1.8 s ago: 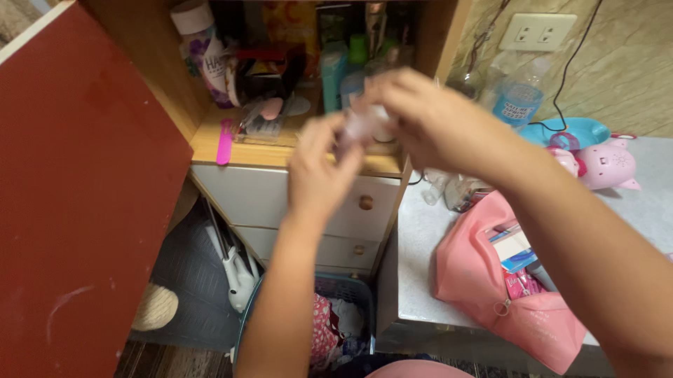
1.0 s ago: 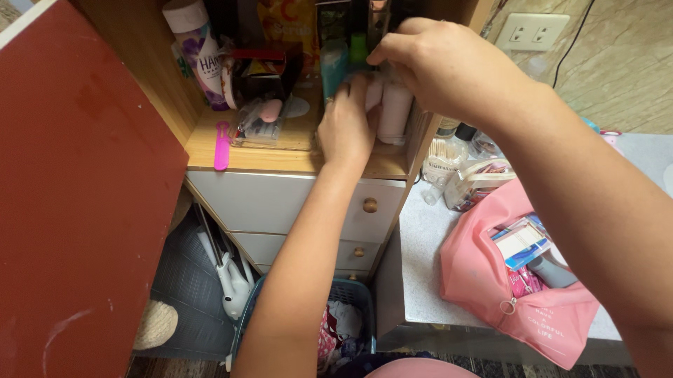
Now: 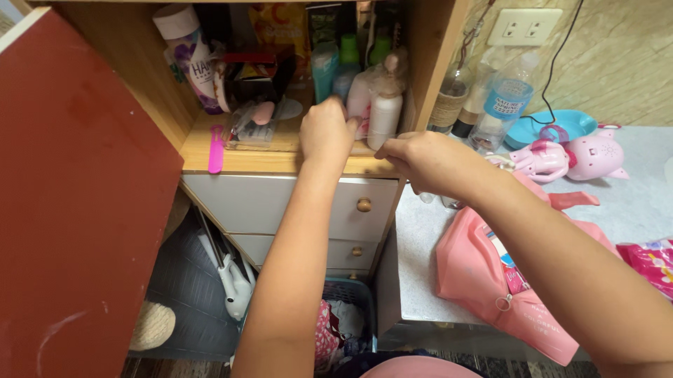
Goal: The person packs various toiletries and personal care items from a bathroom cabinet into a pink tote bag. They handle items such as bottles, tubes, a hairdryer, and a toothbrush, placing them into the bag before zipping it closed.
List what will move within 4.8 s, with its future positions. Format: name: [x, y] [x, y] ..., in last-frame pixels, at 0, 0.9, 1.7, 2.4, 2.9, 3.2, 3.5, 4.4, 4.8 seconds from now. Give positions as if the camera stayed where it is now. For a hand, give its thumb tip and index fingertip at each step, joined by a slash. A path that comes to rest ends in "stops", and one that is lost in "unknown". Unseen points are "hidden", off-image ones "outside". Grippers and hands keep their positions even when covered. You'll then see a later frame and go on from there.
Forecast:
small clear plastic cap: [426, 196] [426, 196] [426, 196] [404, 151] [375, 93] hidden hidden hidden hidden
left hand: [359, 120]/[343, 119] [352, 90]/[353, 86] [367, 50]/[366, 36] [436, 187]/[439, 183] [365, 108]/[359, 89] [357, 31]/[353, 12] [362, 18]/[354, 4] [358, 33]/[350, 18] [436, 141]/[427, 120]
right hand: [396, 168]/[382, 155] [396, 176]/[384, 151] [453, 177]/[432, 158] [518, 197]/[502, 187] [471, 193]/[454, 187] [455, 192]/[444, 187] [455, 194]/[444, 189] [481, 192]/[462, 180] [576, 212]/[560, 203]

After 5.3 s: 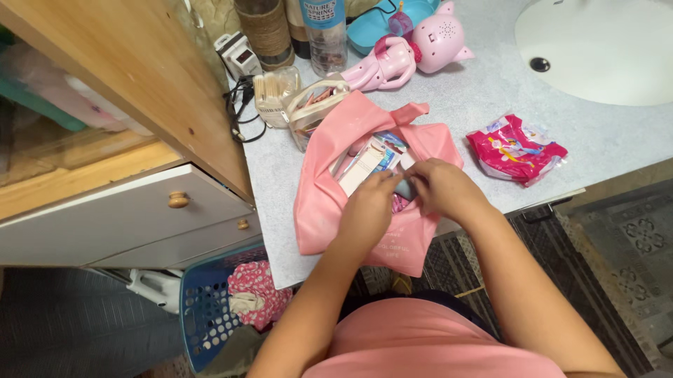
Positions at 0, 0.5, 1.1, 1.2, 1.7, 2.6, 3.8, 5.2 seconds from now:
pink tote bag: [373, 187] [379, 183] [380, 182] [382, 181] [385, 182] [390, 179] [412, 163] [412, 163]
clear zip pouch with cream trim: [314, 108] [314, 108] [314, 108] [314, 108] [314, 108] [314, 108] [292, 198] [235, 214]
blue toothbrush pack: [373, 163] [376, 164] [383, 158] [384, 158] [393, 158] [387, 146] stops
left hand: [388, 192]/[399, 175] [359, 183]/[358, 167] [385, 190]/[389, 165] [386, 193]/[384, 161] [401, 214]/[378, 156] [355, 200]/[320, 177] [270, 220]/[272, 215] outside
right hand: [413, 181]/[410, 174] [416, 182]/[409, 175] [433, 177]/[424, 155] [433, 169]/[428, 143] [411, 204]/[416, 172] [389, 217]/[385, 211] [298, 195]/[294, 186] [230, 175]/[223, 160]

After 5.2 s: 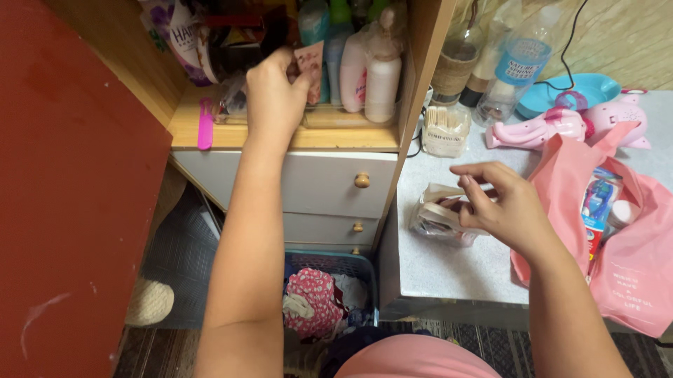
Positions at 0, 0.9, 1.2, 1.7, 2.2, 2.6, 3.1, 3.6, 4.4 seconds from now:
pink floral cream tube: hidden hidden hidden [342, 83] [330, 74] [326, 90] [334, 77] stops
left hand: [314, 71]/[300, 67] [436, 194]/[437, 181] [415, 175]/[416, 163] [303, 110]/[303, 96] [312, 77]/[295, 52] [317, 72]/[302, 53] [315, 86]/[308, 65] [318, 85]/[297, 59] [446, 206]/[434, 189]
right hand: [462, 181]/[455, 168] [466, 217]/[461, 211] [460, 187]/[462, 175] [359, 62]/[358, 56] [335, 54]/[332, 47] [331, 90]/[339, 65] [348, 54]/[349, 48] [346, 56]/[351, 42] [469, 213]/[462, 211]

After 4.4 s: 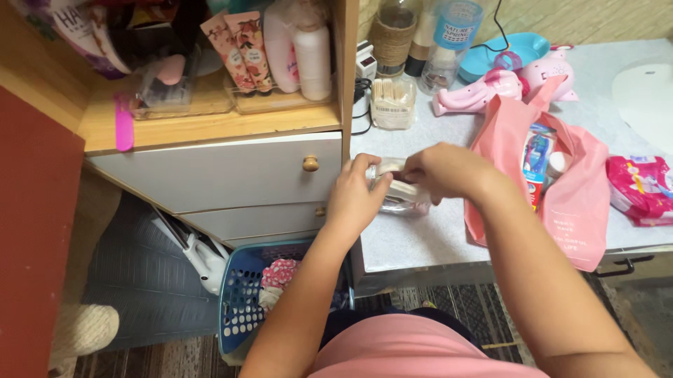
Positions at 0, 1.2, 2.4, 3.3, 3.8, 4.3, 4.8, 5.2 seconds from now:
pink floral cream tube: hidden [411, 157] [226, 66] stops
left hand: [390, 176]/[376, 161] [391, 185]/[378, 151] [223, 98]/[214, 75] [325, 147]/[329, 135] [400, 202]/[394, 187] [398, 199]/[389, 180] [387, 189]/[381, 178] [389, 190]/[386, 188]
right hand: [412, 180]/[406, 180] [431, 138]/[428, 131] [232, 37]/[230, 28] [337, 88]/[330, 77] [414, 178]/[409, 176] [405, 182]/[401, 177] [424, 180]/[404, 165] [407, 188]/[404, 173]

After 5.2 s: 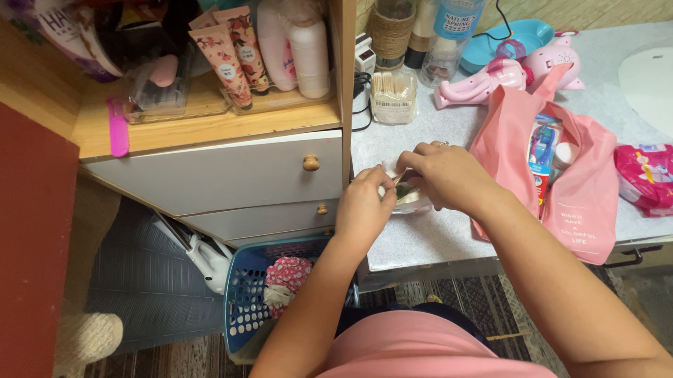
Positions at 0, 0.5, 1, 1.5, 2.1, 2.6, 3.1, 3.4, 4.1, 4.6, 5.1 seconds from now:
clear zip pouch with cream trim: [408, 191] [411, 183] [399, 193] [399, 193] [399, 193] [399, 193] [410, 186] [413, 193] [404, 189] [394, 191] [394, 191]
beige BB cream tube: hidden [406, 162] [264, 13] [260, 37] [277, 54] [270, 54] stops
small white tube: hidden hidden hidden hidden hidden hidden hidden hidden hidden [276, 74] [240, 63]
left hand: [391, 189]/[388, 186] [396, 177]/[387, 162] [292, 136]/[274, 108] [258, 119]/[247, 94] [275, 125]/[270, 100] [282, 131]/[275, 109] [397, 176]/[395, 170] [405, 210]/[401, 192] [410, 199]/[399, 176] [272, 119]/[267, 107] [257, 113]/[242, 86]
right hand: [409, 186]/[405, 171] [435, 156]/[427, 143] [311, 9]/[313, 1] [281, 5]/outside [279, 24]/[280, 21] [273, 21]/[261, 5] [422, 160]/[414, 151] [432, 188]/[420, 181] [430, 194]/[426, 183] [311, 60]/[314, 36] [246, 35]/[250, 21]

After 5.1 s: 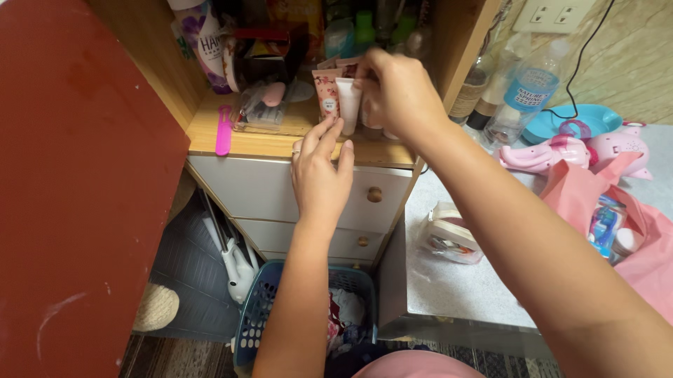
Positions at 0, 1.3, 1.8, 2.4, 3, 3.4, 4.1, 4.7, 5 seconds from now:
green tube with white cap: [454, 244] [454, 244] [450, 248] [466, 225] [447, 127] [413, 86] [415, 88] [410, 93] [414, 96]
left hand: [348, 145]/[341, 121] [445, 259]/[444, 228] [435, 258]/[439, 219] [449, 245]/[439, 212] [416, 171]/[416, 130] [407, 101]/[403, 91] [407, 110]/[394, 100] [388, 111]/[385, 114] [402, 114]/[392, 119]
right hand: [359, 84]/[365, 74] [461, 237]/[459, 234] [461, 275]/[451, 247] [476, 230]/[477, 225] [489, 117]/[497, 117] [442, 66]/[447, 56] [450, 81]/[448, 74] [464, 90]/[461, 87] [471, 109]/[469, 101]

